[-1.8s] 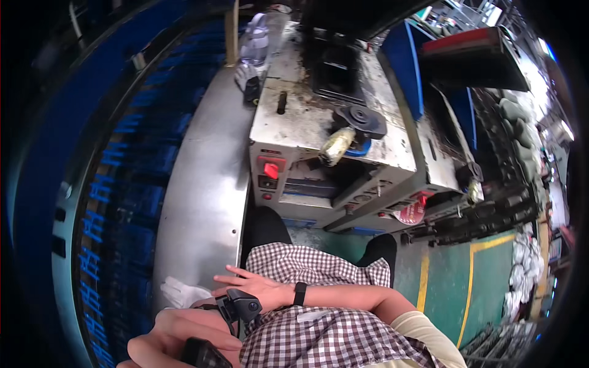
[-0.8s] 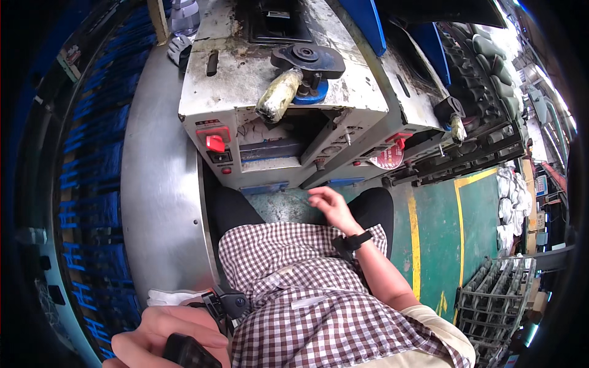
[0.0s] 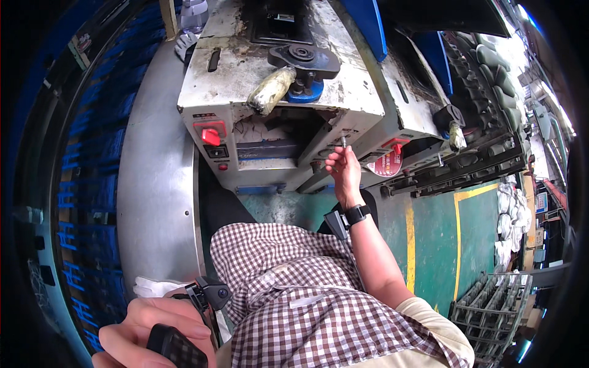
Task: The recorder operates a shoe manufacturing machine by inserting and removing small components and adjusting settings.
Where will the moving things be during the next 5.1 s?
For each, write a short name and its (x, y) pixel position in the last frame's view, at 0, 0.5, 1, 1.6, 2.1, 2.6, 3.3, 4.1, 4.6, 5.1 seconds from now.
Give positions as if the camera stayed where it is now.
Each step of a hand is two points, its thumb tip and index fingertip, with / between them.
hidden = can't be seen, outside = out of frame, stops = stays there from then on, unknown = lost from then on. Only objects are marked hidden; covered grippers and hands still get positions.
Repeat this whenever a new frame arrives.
small red and white packet: hidden hidden hidden hidden hidden hidden (276, 147) (268, 160) (277, 152) hidden
left hand: outside outside outside outside/(108, 359) (100, 328)/(57, 290) (67, 282)/(50, 235) outside/(71, 326) unknown
right hand: (350, 148)/(336, 150) (349, 148)/(339, 152) (348, 146)/(338, 151) (291, 151)/(286, 153) (272, 145)/(278, 131) (265, 135)/(270, 124) (273, 153)/(274, 147) (280, 154)/(275, 157) (285, 147)/(283, 148) (273, 143)/(278, 133)

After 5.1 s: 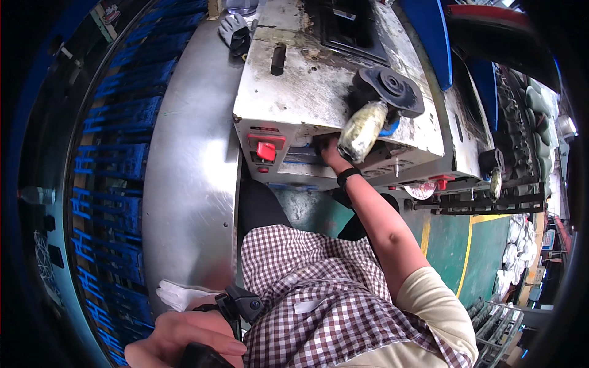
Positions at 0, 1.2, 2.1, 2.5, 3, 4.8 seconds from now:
left hand: outside outside outside outside/(178, 352) outside outside
right hand: (318, 146)/(324, 136) (313, 146)/(321, 133) (316, 137)/(322, 129) (314, 134)/(319, 128) (310, 137)/(317, 132) (326, 144)/(327, 143)

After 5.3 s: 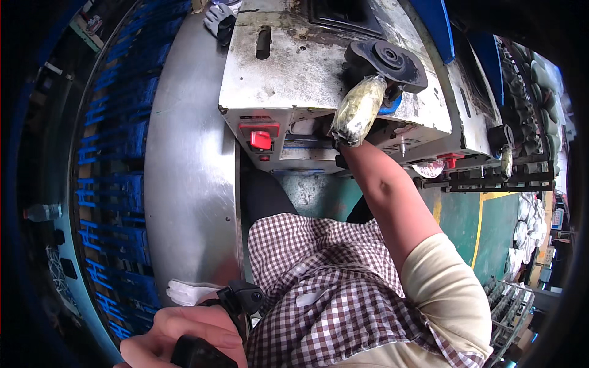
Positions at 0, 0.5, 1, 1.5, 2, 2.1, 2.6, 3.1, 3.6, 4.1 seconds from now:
small green and white wrapper: hidden hidden hidden (321, 135) (327, 143) (328, 144) (333, 155) (333, 161) (336, 161) (326, 161)
right hand: (323, 120)/(325, 115) (311, 113)/(311, 105) (328, 116)/(327, 106) (328, 135)/(327, 124) (334, 143)/(331, 132) (336, 144)/(332, 132) (337, 149)/(330, 138) (336, 148)/(328, 146) (336, 148)/(334, 148) (338, 152)/(320, 143)

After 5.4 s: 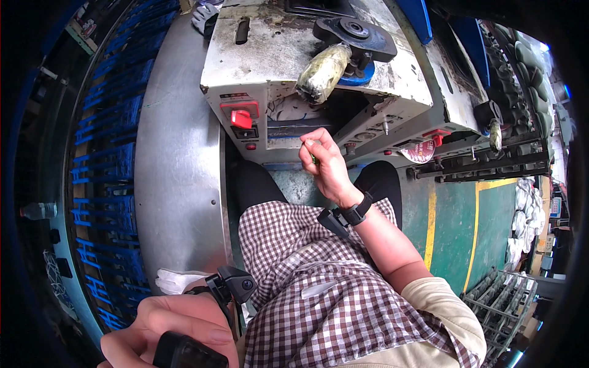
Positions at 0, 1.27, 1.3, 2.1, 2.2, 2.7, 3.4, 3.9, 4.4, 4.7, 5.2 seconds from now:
right hand: (309, 140)/(305, 140) (314, 144)/(307, 153) (314, 144)/(307, 153) (306, 147)/(303, 151) (315, 142)/(312, 147) (311, 119)/(307, 114) (304, 100)/(310, 93) (308, 103)/(314, 97) (307, 100)/(313, 94) (331, 103)/(335, 97) (343, 118)/(345, 112)

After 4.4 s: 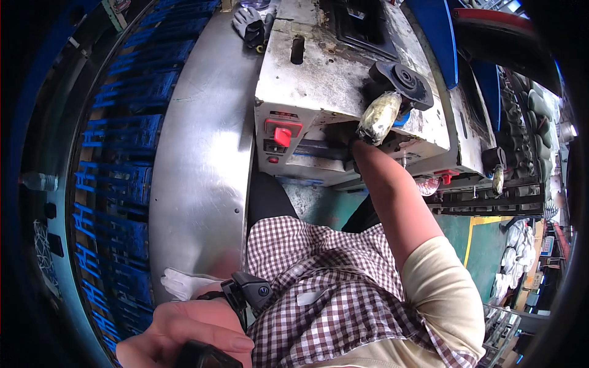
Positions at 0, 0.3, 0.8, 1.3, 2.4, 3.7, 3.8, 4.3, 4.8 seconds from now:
right hand: (328, 121)/(333, 116) (349, 128)/(353, 122) (358, 143)/(360, 138) (330, 125)/(336, 120) (330, 129)/(332, 122) (321, 133)/(321, 126) (335, 130)/(334, 123) (332, 134)/(332, 131) (339, 119)/(338, 115)

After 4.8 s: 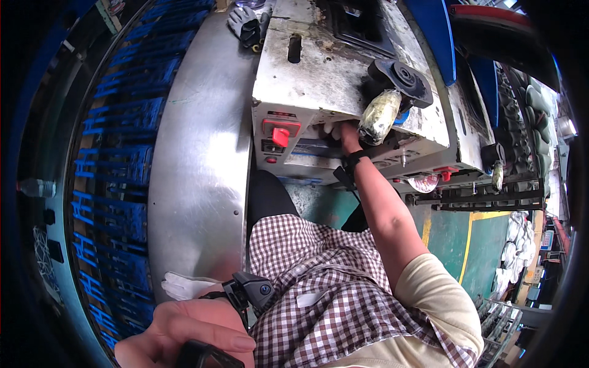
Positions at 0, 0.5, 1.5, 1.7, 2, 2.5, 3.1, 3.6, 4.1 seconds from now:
right hand: (340, 117)/(339, 112) (302, 127)/(309, 114) (292, 130)/(297, 123) (339, 122)/(341, 116) (320, 132)/(321, 128) (325, 125)/(327, 117) (325, 129)/(327, 120) (335, 123)/(344, 115) (329, 127)/(336, 118)

